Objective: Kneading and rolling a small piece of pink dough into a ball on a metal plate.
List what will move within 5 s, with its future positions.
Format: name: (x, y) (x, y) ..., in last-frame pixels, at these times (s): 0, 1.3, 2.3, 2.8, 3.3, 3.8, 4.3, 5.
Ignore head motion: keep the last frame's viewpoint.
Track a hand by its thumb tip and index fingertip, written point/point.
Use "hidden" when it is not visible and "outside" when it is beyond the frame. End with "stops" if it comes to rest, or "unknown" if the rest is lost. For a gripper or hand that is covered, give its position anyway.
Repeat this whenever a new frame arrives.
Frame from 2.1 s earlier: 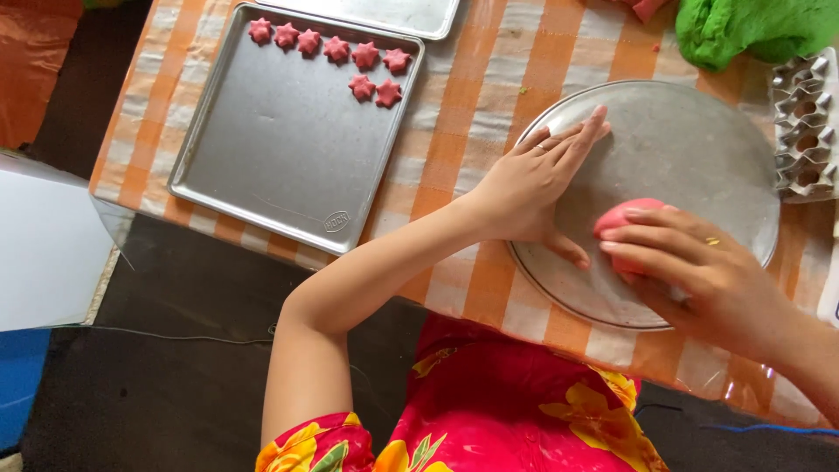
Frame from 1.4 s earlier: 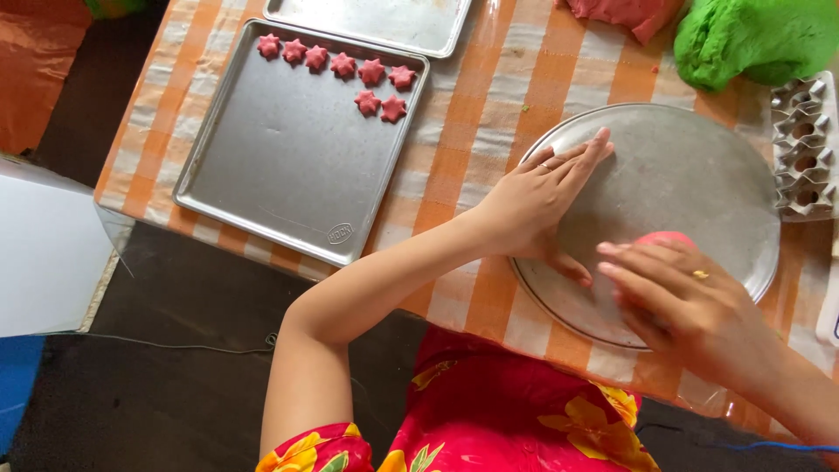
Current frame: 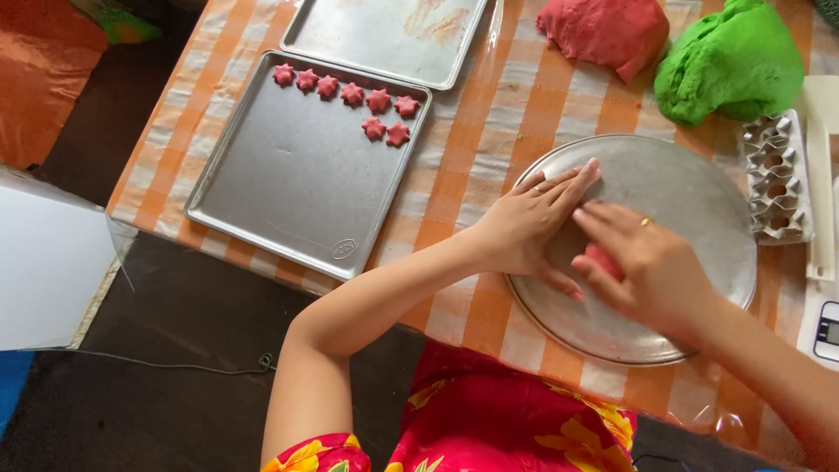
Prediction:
small pink dough ball: (604, 261) (624, 256) (631, 300) (630, 225) (660, 276) (661, 256) (662, 239) (680, 253)
left hand: (585, 297)/(593, 168) (578, 304)/(595, 165) (559, 249)/(591, 170) (577, 303)/(592, 161) (573, 303)/(590, 161) (569, 300)/(589, 165) (572, 300)/(590, 162) (577, 302)/(591, 163)
right hand: (584, 263)/(578, 218) (613, 248)/(597, 218) (598, 339)/(574, 304) (602, 225)/(606, 194) (659, 314)/(650, 272) (564, 259)/(574, 224) (677, 230)/(648, 201) (687, 248)/(662, 224)

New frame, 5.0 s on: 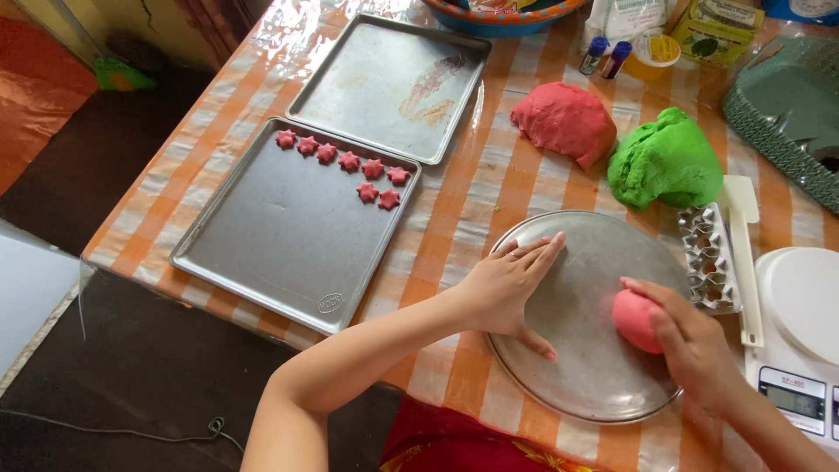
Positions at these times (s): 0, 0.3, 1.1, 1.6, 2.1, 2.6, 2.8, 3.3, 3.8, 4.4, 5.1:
small pink dough ball: (640, 320) hidden hidden (640, 305) (602, 331) (602, 289) (605, 293) (615, 304) (583, 333) (621, 280) (597, 293)
left hand: (553, 363)/(561, 237) (545, 354)/(558, 239) (549, 362)/(559, 239) (552, 365)/(562, 238) (546, 363)/(558, 241) (550, 364)/(558, 238) (543, 365)/(558, 242) (549, 370)/(565, 242) (537, 357)/(560, 241) (555, 315)/(564, 247) (556, 294)/(562, 266)
right hand: (645, 315)/(623, 293) (545, 312)/(545, 302) (550, 315)/(553, 305) (647, 320)/(636, 275) (587, 375)/(563, 354) (581, 292)/(565, 272) (549, 344)/(546, 329) (599, 286)/(580, 270) (565, 372)/(552, 301) (602, 318)/(613, 252) (580, 317)/(588, 268)

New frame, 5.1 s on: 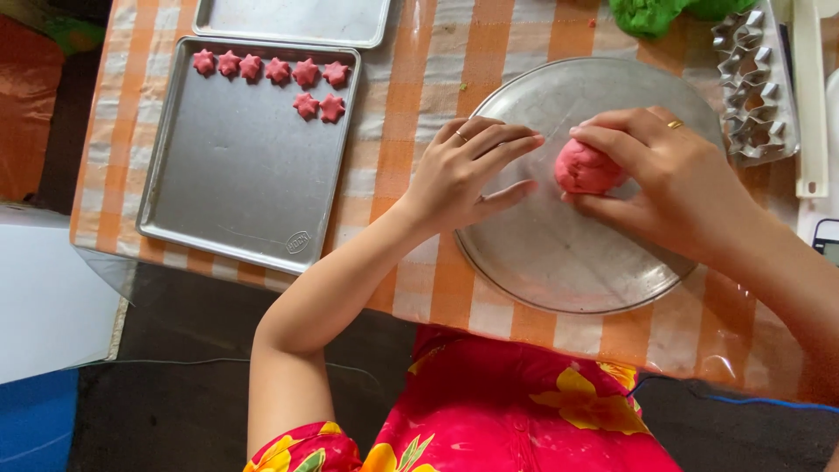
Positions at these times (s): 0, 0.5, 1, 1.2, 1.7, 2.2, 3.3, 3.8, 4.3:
small pink dough ball: (590, 167) (568, 191) (568, 188) (570, 192) (570, 186) (570, 185) (574, 175) stops
left hand: (537, 180)/(539, 142) (546, 213)/(544, 167) (533, 197)/(537, 161) (530, 190)/(534, 153) (525, 195)/(529, 153) (536, 204)/(533, 170) (550, 204)/(549, 190) (553, 204)/(552, 177) (554, 189)/(537, 163)
right hand: (572, 201)/(575, 136) (551, 221)/(545, 199) (544, 237)/(545, 213) (545, 225)/(535, 215) (557, 238)/(546, 198) (572, 221)/(559, 198) (558, 206)/(557, 192) (569, 209)/(559, 153) (583, 161)/(573, 111)

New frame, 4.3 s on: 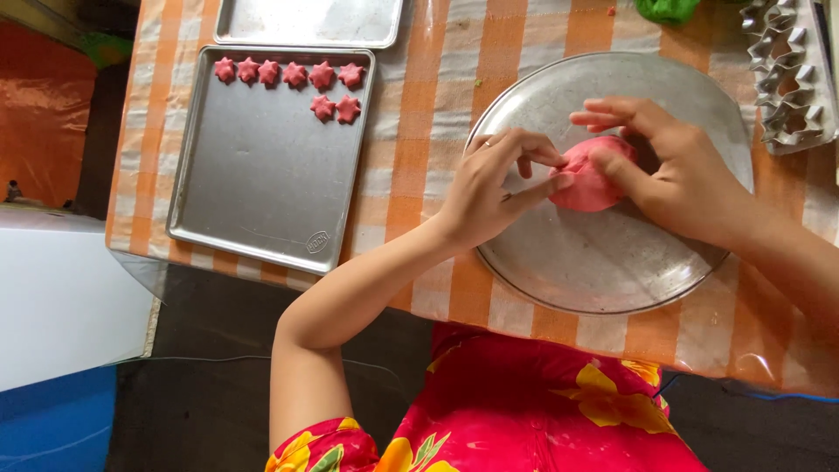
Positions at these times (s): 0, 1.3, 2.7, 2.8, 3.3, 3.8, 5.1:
small pink dough ball: (591, 174) (581, 215) (608, 178) (584, 177) (598, 160) (609, 197) (624, 189)
left hand: (569, 184)/(552, 158) (511, 171)/(547, 118) (499, 172)/(545, 117) (502, 175)/(544, 115) (500, 170)/(544, 117) (507, 167)/(545, 117) (499, 178)/(536, 97)
right hand: (600, 155)/(588, 103) (588, 253)/(549, 210) (621, 167)/(598, 140) (575, 203)/(562, 134) (620, 160)/(606, 130) (610, 219)/(625, 190) (643, 230)/(585, 178)

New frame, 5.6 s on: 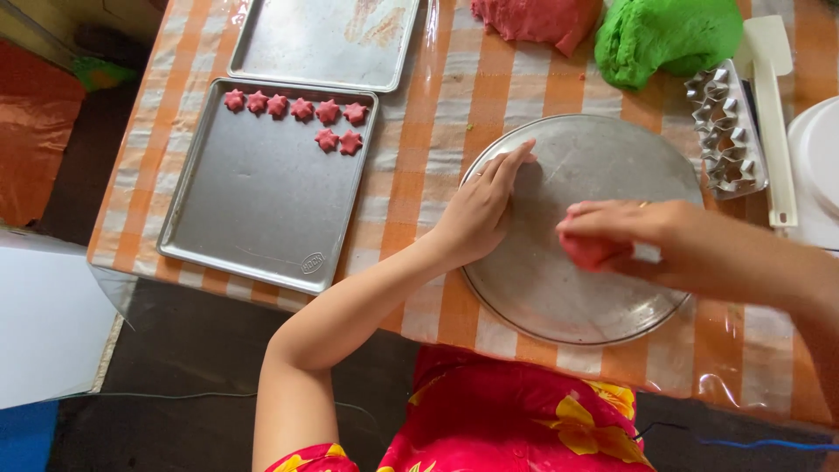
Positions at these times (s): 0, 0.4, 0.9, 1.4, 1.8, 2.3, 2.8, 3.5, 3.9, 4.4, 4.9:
small pink dough ball: (594, 243) (596, 230) (598, 214) (611, 217) (562, 237) (596, 253) (568, 245) (560, 239) (564, 241) stops
left hand: (497, 199)/(530, 145) (501, 207)/(529, 146) (493, 208)/(535, 157) (488, 211)/(536, 159) (497, 206)/(534, 162) stops
right hand: (604, 266)/(560, 230) (535, 262)/(517, 243) (593, 187)/(567, 181) (627, 227)/(591, 188) (586, 278)/(541, 283) (606, 283)/(587, 231) (587, 281)/(556, 209) (540, 269)/(527, 254) (553, 274)/(536, 264) (545, 275)/(544, 274) (583, 253)/(558, 240)

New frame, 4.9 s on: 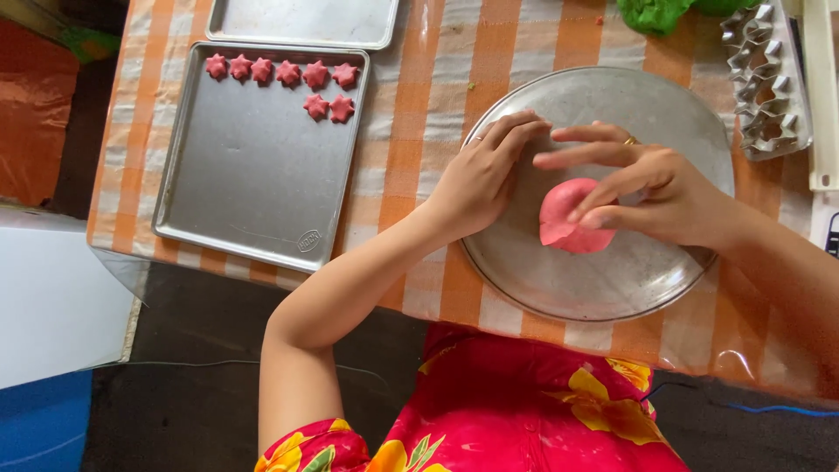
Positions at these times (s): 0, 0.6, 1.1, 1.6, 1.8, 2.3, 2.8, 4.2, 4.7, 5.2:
small pink dough ball: (577, 216) (573, 219) (579, 216) (575, 217) (577, 215) (559, 236) (586, 209) hidden (536, 291) (584, 192)
right hand: (594, 226)/(566, 211) (600, 224)/(574, 219) (613, 209)/(581, 184) (602, 212)/(583, 213) (643, 198)/(588, 108) (553, 244)/(554, 208) (591, 181)/(584, 145) (531, 313)/(510, 277) (520, 329)/(504, 300) (596, 185)/(615, 80)

